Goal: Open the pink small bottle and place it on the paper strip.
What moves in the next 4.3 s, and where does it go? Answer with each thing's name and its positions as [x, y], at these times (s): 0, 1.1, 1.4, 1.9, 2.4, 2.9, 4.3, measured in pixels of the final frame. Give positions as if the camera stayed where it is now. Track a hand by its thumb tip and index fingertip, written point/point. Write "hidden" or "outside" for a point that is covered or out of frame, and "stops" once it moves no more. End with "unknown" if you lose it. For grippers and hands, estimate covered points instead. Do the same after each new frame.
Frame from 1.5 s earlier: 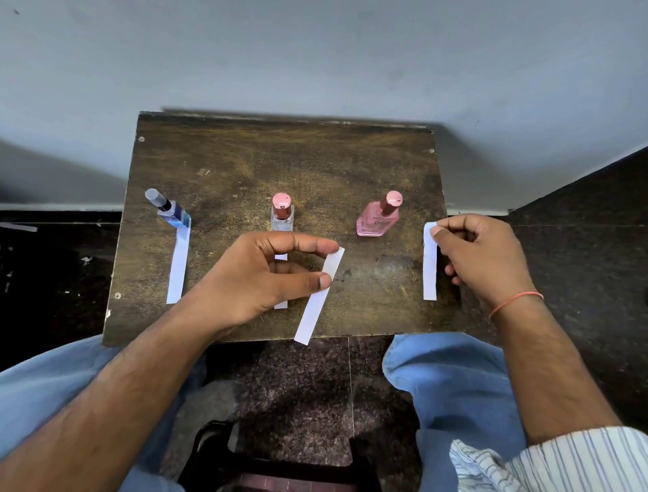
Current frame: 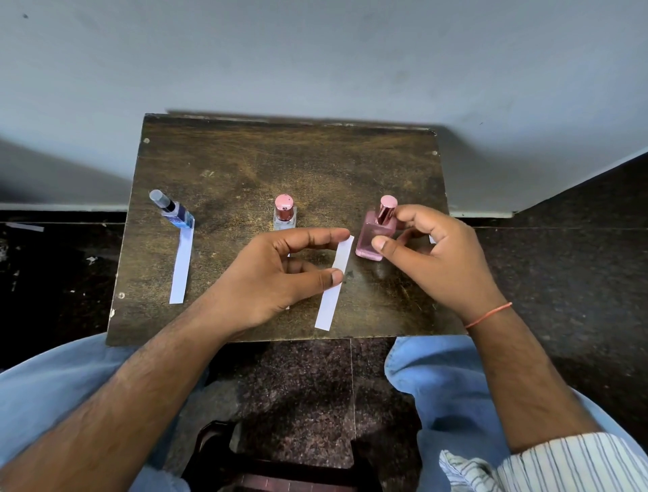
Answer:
pink perfume bottle: [376, 237] [375, 292] [367, 294] [423, 250] [421, 260] [418, 262] [414, 251]
pink metallic bottle cap: [387, 209] [361, 254] [350, 238] [351, 256] [359, 272] [336, 264] [315, 276]
white paper strip: [334, 283] [365, 246] [351, 233] [349, 261] [361, 279] [368, 273] [347, 279]
left hand: [337, 279]/[345, 234] [356, 252]/[368, 239] [344, 230]/[356, 218] [349, 242]/[364, 243] [357, 258]/[374, 263] [334, 251]/[352, 269] [346, 263]/[352, 282]
right hand: [380, 242]/[383, 222] [371, 290]/[370, 264] [365, 294]/[367, 269] [395, 251]/[402, 238] [379, 252]/[380, 246] [377, 253]/[385, 253] [386, 225]/[382, 261]

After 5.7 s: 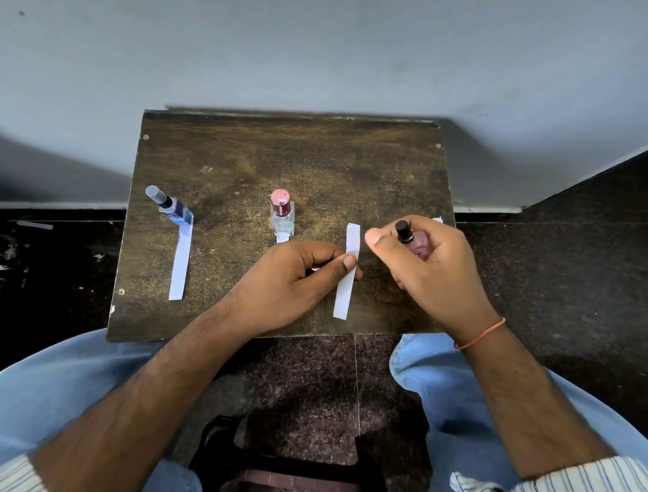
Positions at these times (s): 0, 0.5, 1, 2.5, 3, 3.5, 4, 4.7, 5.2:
pink perfume bottle: [417, 246] [421, 256] [420, 260] [425, 236] [432, 236] [426, 258] [418, 266] [407, 246] [405, 207]
pink metallic bottle cap: [315, 270] hidden hidden [305, 275] [326, 257] [363, 236] [375, 246] [376, 227] [421, 178]
white paper strip: [347, 271] [359, 259] [372, 272] [390, 258] stops
left hand: [348, 254]/[356, 273] [357, 242]/[352, 271] [366, 262]/[340, 295] [327, 277]/[343, 280] [323, 268]/[352, 250] [364, 246]/[367, 223] [374, 251]/[381, 230] [369, 262]/[373, 218] [355, 307]/[353, 306]
right hand: [377, 227]/[385, 254] [379, 252]/[380, 258] [382, 256]/[379, 260] [401, 240]/[404, 257] [399, 233]/[412, 229] [410, 264]/[411, 251] [406, 276]/[403, 255] [393, 256]/[392, 225] [407, 216]/[411, 180]

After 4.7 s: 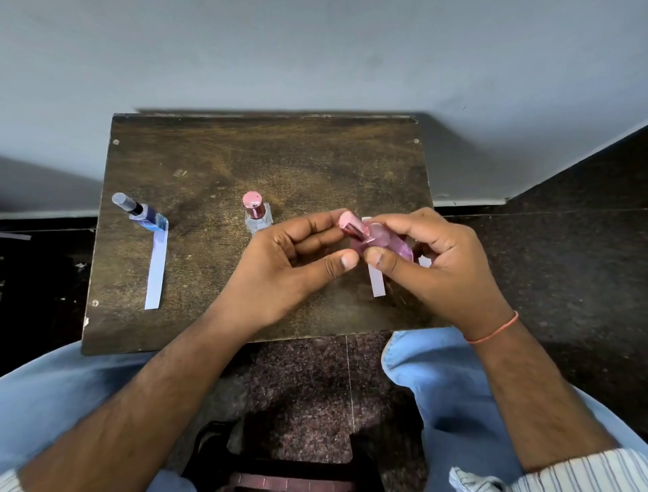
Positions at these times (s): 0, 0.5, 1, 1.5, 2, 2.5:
pink perfume bottle: [387, 243] [384, 204] [371, 208] stops
pink metallic bottle cap: [353, 225] [398, 174] [380, 187] [394, 193] [387, 190] [387, 190]
left hand: [346, 262]/[350, 217] [334, 308]/[333, 307] [314, 293]/[318, 288] [314, 294]/[319, 287] [337, 298]/[341, 292] [349, 301]/[353, 295]
right hand: [372, 255]/[369, 223] [385, 213]/[388, 177] [372, 217]/[366, 187] [376, 226]/[371, 183] [443, 257]/[411, 213] [437, 276]/[414, 227]

